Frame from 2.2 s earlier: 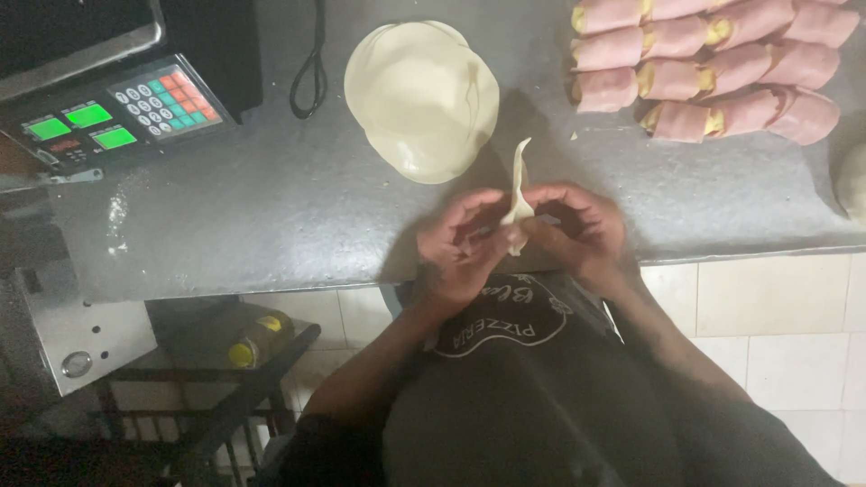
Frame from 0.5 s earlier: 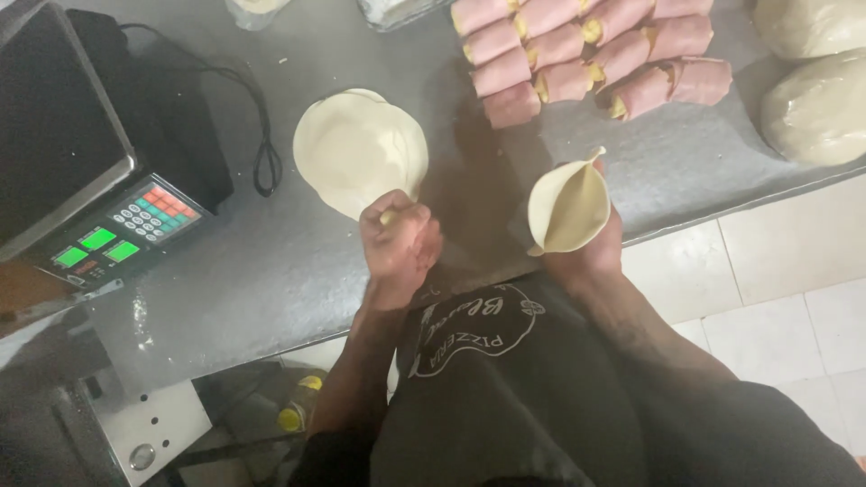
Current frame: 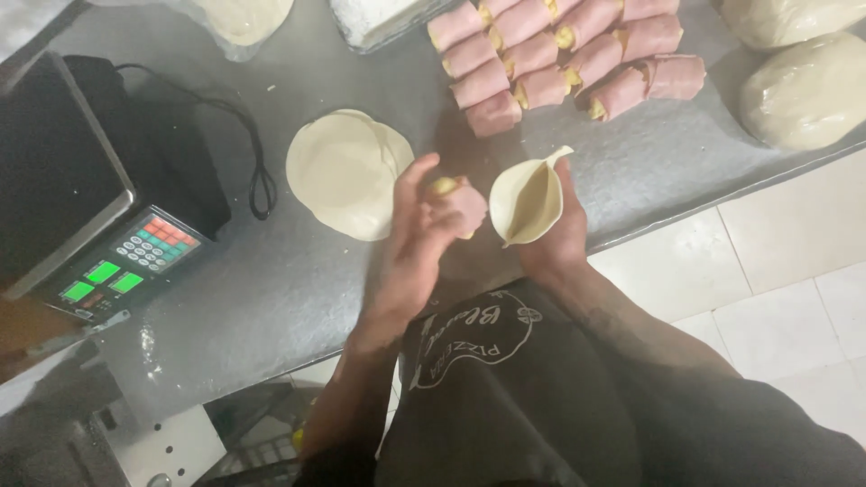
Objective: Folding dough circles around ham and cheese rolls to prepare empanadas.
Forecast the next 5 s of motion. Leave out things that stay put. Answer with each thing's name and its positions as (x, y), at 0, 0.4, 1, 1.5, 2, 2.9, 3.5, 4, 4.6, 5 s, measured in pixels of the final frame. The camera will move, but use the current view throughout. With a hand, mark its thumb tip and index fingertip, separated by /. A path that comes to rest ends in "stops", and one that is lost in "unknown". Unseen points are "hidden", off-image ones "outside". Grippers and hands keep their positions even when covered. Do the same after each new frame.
round dough disc: (526, 200) (515, 196) (486, 188) (466, 285) (452, 296) (421, 304) (436, 290) (451, 285) (446, 280) (435, 284)
ham and cheese roll: (457, 206) (514, 197) (486, 189) (466, 282) (454, 294) (417, 306) hidden hidden hidden (434, 282)
left hand: (438, 202)/(430, 169) (528, 211)/(519, 175) (524, 243)/(483, 186) (491, 303)/(470, 281) (474, 313)/(460, 291) (468, 309)/(363, 262) (478, 311)/(445, 272) (481, 305)/(433, 305) (471, 298)/(440, 286) (479, 300)/(406, 260)
right hand: (568, 167)/(529, 162) (556, 162)/(505, 168) (554, 157)/(481, 157) (501, 279)/(498, 234) (491, 287)/(483, 244) (468, 282)/(464, 265) (464, 281)/(463, 260) (479, 275)/(472, 254) (472, 268)/(455, 248) (465, 271)/(460, 258)

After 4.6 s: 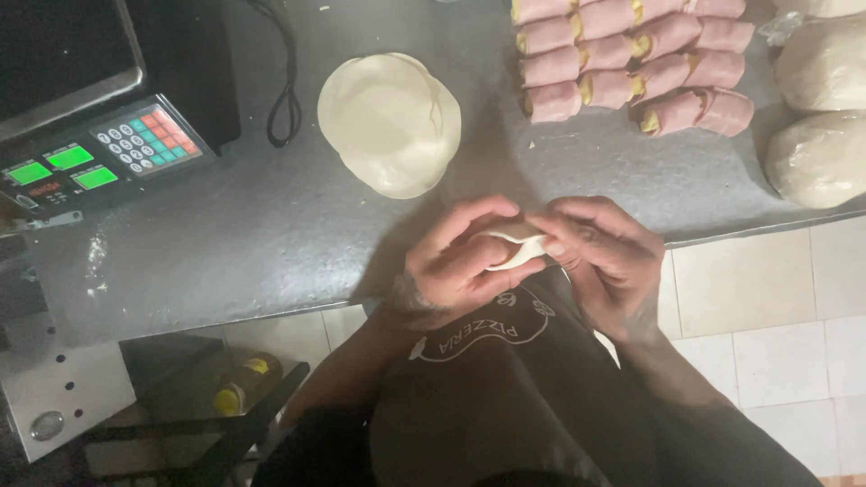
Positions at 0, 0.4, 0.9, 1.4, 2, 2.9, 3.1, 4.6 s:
round dough disc: (516, 249) (506, 250) (540, 258) (540, 260) (521, 249) (475, 221) (474, 221) (490, 93)
ham and cheese roll: hidden (506, 248) (528, 249) hidden hidden hidden hidden hidden
left hand: (538, 270)/(511, 253) (542, 275)/(494, 217) (515, 288)/(494, 224) (514, 260)/(510, 232) (504, 242)/(506, 218) (455, 245)/(457, 251) (463, 246)/(477, 254) (500, 110)/(455, 19)
right hand: (544, 242)/(534, 217) (537, 243)/(537, 228) (521, 286)/(528, 222) (516, 277)/(522, 230) (495, 273)/(499, 214) (502, 243)/(516, 233) (496, 240)/(497, 228) (538, 222)/(573, 154)

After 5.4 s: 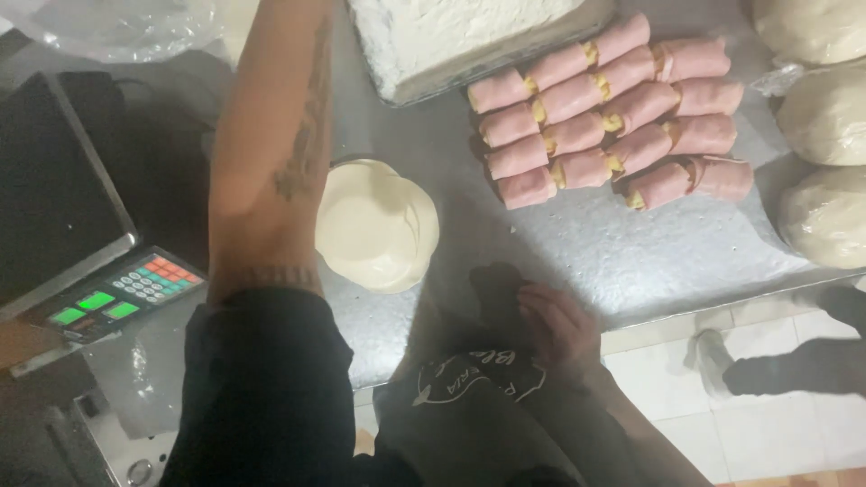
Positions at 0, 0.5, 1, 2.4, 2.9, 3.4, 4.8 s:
round dough disc: (375, 218) (375, 218) (374, 224) (409, 315) (528, 341) (469, 341) (446, 374)
right hand: (523, 307)/(523, 298) (506, 327)/(505, 319) (491, 337)/(487, 331) (423, 323)/(410, 296) (511, 322)/(514, 311) (457, 319)/(464, 309) (450, 375)/(453, 359)

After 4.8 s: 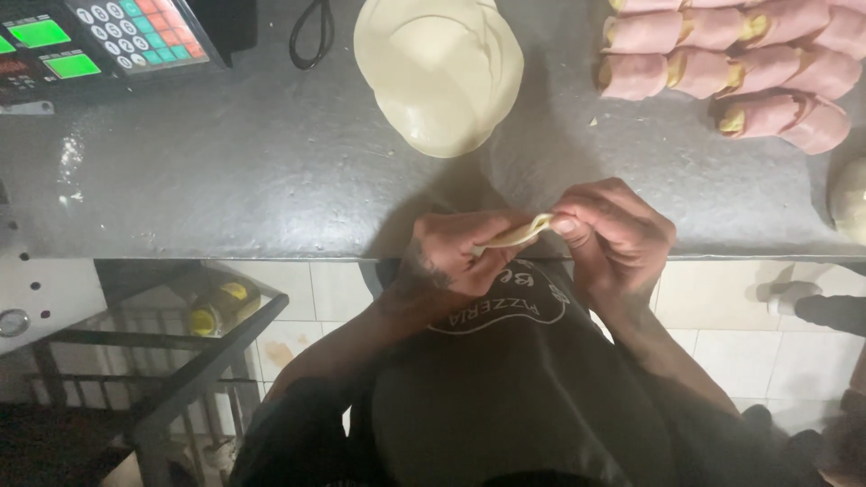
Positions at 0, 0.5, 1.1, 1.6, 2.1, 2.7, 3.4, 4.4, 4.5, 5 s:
round dough disc: (516, 234) (509, 237) (532, 215) (529, 224) (530, 239) (511, 244) (515, 193) (539, 188) (538, 183) (669, 221)
left hand: (518, 235)/(534, 221) (515, 242)/(525, 223) (530, 220)/(529, 205) (521, 241)/(539, 207) (523, 248)/(525, 223) (523, 238)/(524, 230) (499, 202)/(515, 202) (515, 209)/(524, 193) (533, 222)/(530, 186) (631, 195)/(654, 173)
right hand: (553, 217)/(558, 203) (529, 227)/(538, 209) (592, 192)/(564, 135) (546, 253)/(515, 225) (573, 228)/(569, 203) (519, 249)/(533, 221) (550, 178)/(580, 133) (535, 232)/(538, 199) (536, 225)/(536, 200) (730, 185)/(676, 170)

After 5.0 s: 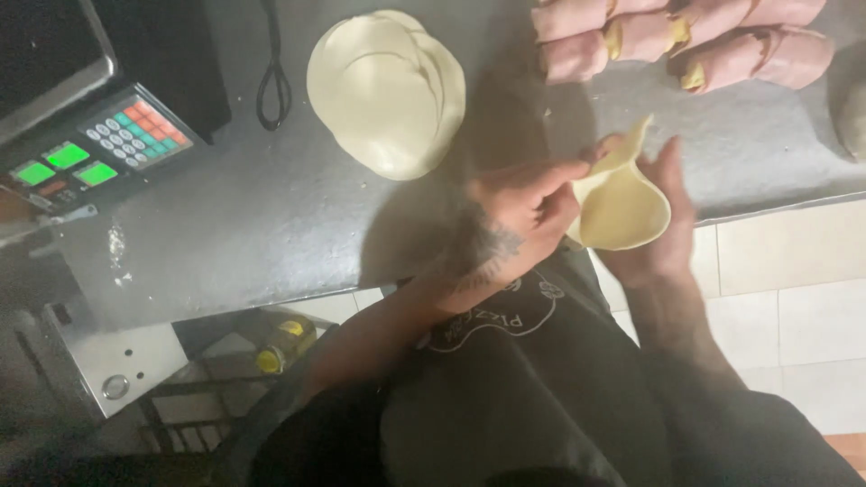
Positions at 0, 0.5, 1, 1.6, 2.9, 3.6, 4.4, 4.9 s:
round dough disc: (618, 203) (727, 193) (651, 171) (590, 162) (538, 213) (517, 239) (520, 231) (514, 243)
ham and cheese roll: (572, 58) (581, 44) (463, 149) (551, 158) (540, 210) (514, 240) (520, 228) (511, 232)
left hand: (568, 187)/(582, 162) (597, 47)/(604, 23) (501, 142)/(492, 156) (565, 189)/(541, 108) (537, 247)/(545, 203) (523, 242)/(534, 223) (543, 295)/(527, 232) (544, 285)/(503, 254)
right hand: (683, 151)/(624, 147) (771, 170)/(744, 167) (684, 147)/(655, 128) (633, 129)/(602, 113) (661, 254)/(657, 109) (557, 238)/(565, 178) (558, 258)/(568, 182) (551, 234)/(555, 213)

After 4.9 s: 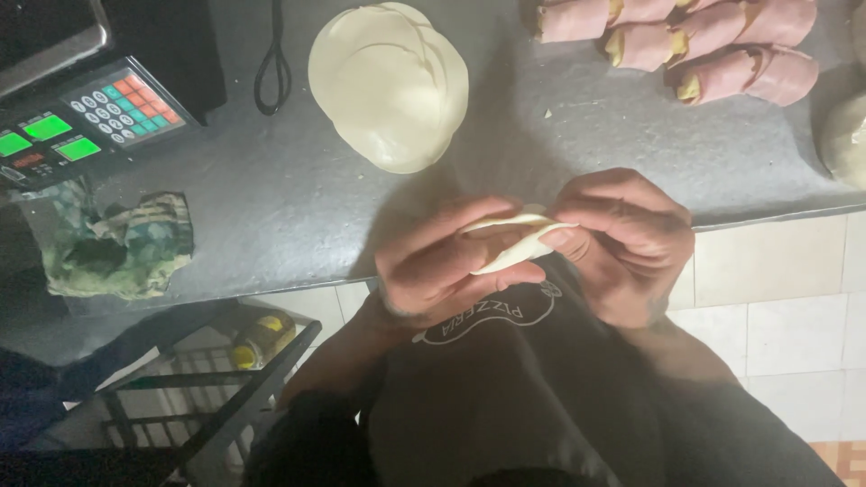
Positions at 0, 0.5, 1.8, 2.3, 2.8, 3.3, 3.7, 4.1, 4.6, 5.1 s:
round dough disc: (511, 242) (499, 236) (496, 239) (495, 234) (531, 244) (550, 239) (529, 229) (491, 189) stops
ham and cheese roll: (508, 231) (499, 235) (491, 238) (491, 230) (524, 254) hidden hidden hidden hidden hidden
left hand: (540, 284)/(501, 253) (537, 271)/(477, 194) (525, 262)/(485, 203) (530, 252)/(487, 204) (524, 286)/(505, 204) (516, 234)/(519, 221) (501, 221)/(506, 211) (460, 194)/(455, 163) (467, 221)/(475, 212) (483, 220)/(501, 221)
right hand: (547, 235)/(552, 215) (545, 235)/(544, 217) (539, 230)/(532, 209) (523, 230)/(522, 208) (526, 267)/(528, 211) (515, 260)/(520, 212) (504, 255)/(504, 216) (530, 224)/(522, 184) (514, 221)/(518, 220) (502, 208)/(527, 178)

